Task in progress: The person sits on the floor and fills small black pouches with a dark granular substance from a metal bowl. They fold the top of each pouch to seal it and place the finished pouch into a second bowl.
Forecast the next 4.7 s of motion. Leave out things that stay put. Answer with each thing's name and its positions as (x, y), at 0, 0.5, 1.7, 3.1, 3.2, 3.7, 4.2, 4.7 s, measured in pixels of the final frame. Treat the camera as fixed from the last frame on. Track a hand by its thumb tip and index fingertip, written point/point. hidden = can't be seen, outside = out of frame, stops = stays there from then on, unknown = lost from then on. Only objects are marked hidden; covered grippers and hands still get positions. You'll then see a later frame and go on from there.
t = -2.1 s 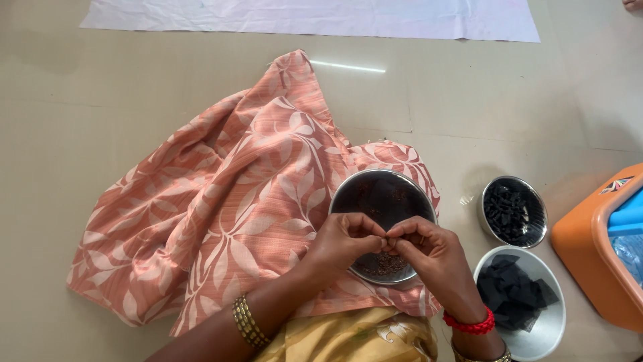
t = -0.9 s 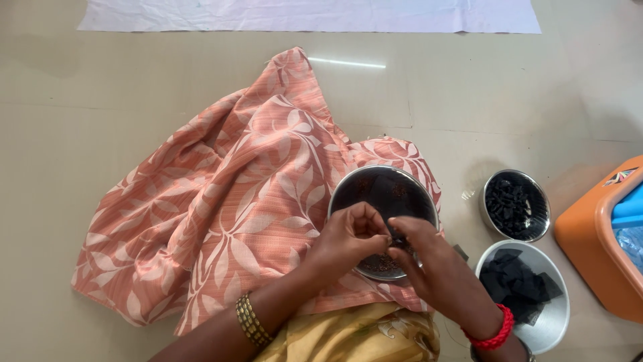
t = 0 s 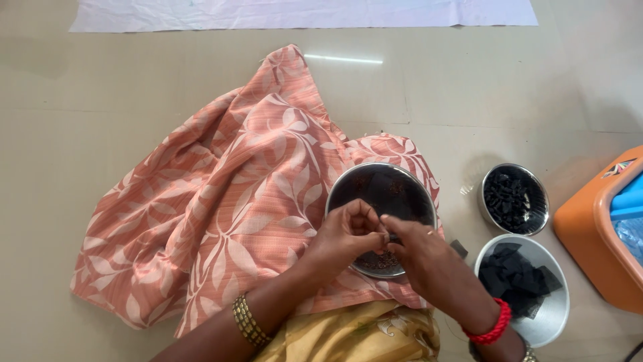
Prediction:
small black fabric pouch: hidden hidden hidden (386, 215) (386, 214) (369, 226) (370, 229) (376, 232)
left hand: (382, 237)/(374, 225) (395, 248)/(388, 236) (392, 244)/(386, 234) (366, 218)/(366, 204) (373, 219)/(364, 197) (362, 211)/(366, 209) (360, 216)/(369, 210) (373, 231)/(383, 220)
right hand: (395, 247)/(392, 216) (399, 239)/(397, 224) (405, 235)/(399, 226) (407, 222)/(403, 213) (407, 220)/(404, 213) (396, 242)/(390, 233) (399, 239)/(396, 231) (388, 232)/(384, 223)

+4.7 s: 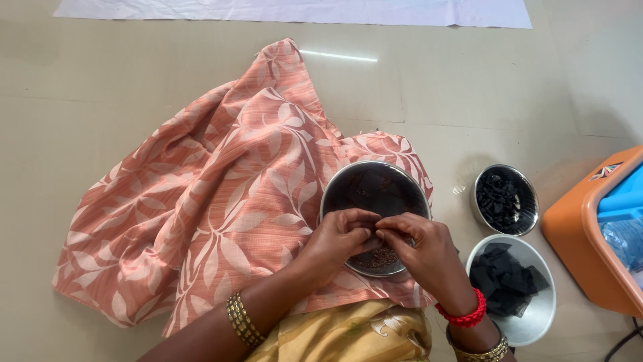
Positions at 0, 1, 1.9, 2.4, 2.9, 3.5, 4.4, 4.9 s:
small black fabric pouch: (373, 232) (378, 234) (376, 232) (377, 231) (383, 226) (384, 229) (393, 227) (392, 231)
left hand: (370, 231)/(380, 220) (371, 227)/(382, 225) (364, 224)/(375, 223) (368, 231)/(381, 232) (380, 225)/(387, 229) (374, 233)/(380, 226) (382, 234)/(382, 215) (385, 231)/(389, 222)
right hand: (386, 233)/(382, 224) (395, 245)/(390, 229) (388, 246)/(392, 219) (388, 236)/(385, 229) (397, 229)/(395, 223) (395, 236)/(388, 229) stops

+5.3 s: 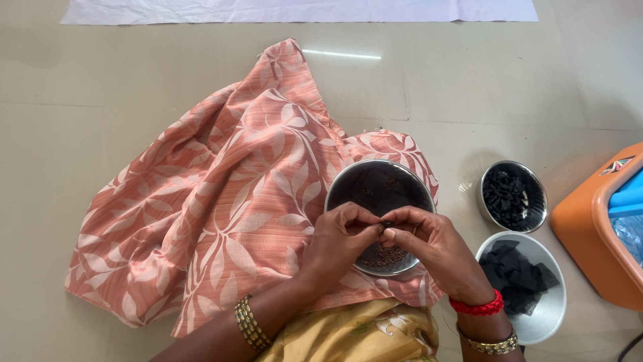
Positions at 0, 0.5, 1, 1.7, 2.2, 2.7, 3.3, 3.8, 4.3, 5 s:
small black fabric pouch: (384, 227) (388, 227) (383, 228) (384, 232) (382, 236) (384, 240) (389, 233) (391, 235) (378, 235) (400, 237)
left hand: (379, 229)/(379, 226) (382, 227)/(382, 224) (379, 231)/(379, 226) (381, 233)/(383, 229) (376, 229)/(377, 223) (381, 244)/(380, 238) (377, 229)/(370, 217) (387, 241)/(381, 231) (375, 231)/(367, 217) (394, 250)/(399, 243)
right hand: (391, 231)/(382, 223) (394, 228)/(390, 225) (391, 236)/(386, 229) (394, 234)/(387, 228) (385, 250)/(374, 217) (391, 252)/(397, 248) (390, 234)/(394, 212) (393, 235)/(402, 252) (386, 243)/(386, 213) (412, 233)/(409, 255)

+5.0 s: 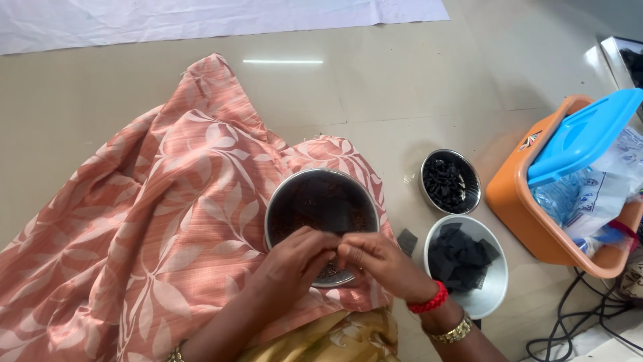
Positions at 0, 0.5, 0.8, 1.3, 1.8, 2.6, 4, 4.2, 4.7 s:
small black fabric pouch: hidden hidden hidden (304, 238) (312, 221) (306, 233) (321, 241) (320, 238) (318, 235)
left hand: (333, 262)/(336, 254) (289, 222)/(291, 210) (289, 221)/(290, 210) (291, 224)/(293, 214) (299, 224)/(293, 205) (297, 224)/(304, 221) (310, 231)/(321, 228) (312, 232)/(322, 227) (308, 230)/(315, 227)
right hand: (352, 240)/(352, 262) (418, 186)/(428, 179) (317, 255)/(314, 237) (314, 251)/(312, 227) (328, 227)/(326, 220) (327, 251)/(326, 246) (337, 237)/(336, 219) (329, 238)/(325, 227) (323, 245)/(320, 227)

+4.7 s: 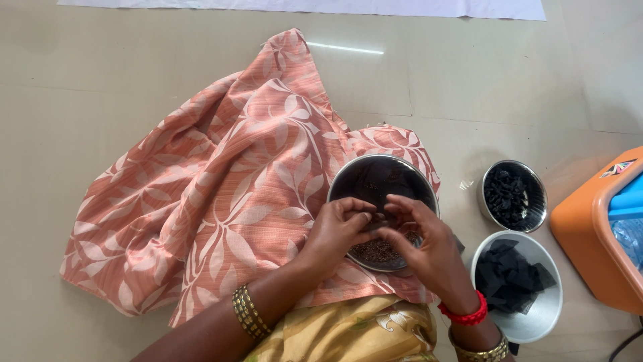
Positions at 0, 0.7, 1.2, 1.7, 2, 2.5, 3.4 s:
small black fabric pouch: (379, 220) (377, 219) (381, 216) (388, 213) (384, 215) (386, 217) (394, 214)
left hand: (370, 213)/(377, 211) (368, 208)/(372, 207) (369, 209)/(374, 212) (380, 211)/(382, 213) (373, 213)/(378, 213) (379, 225)/(383, 215) (382, 223)/(386, 205)
right hand: (386, 230)/(385, 211) (389, 233)/(386, 227) (393, 219)/(391, 214) (397, 215)/(399, 209) (400, 217)/(400, 205) (392, 226)/(386, 213) (403, 219)/(397, 212)

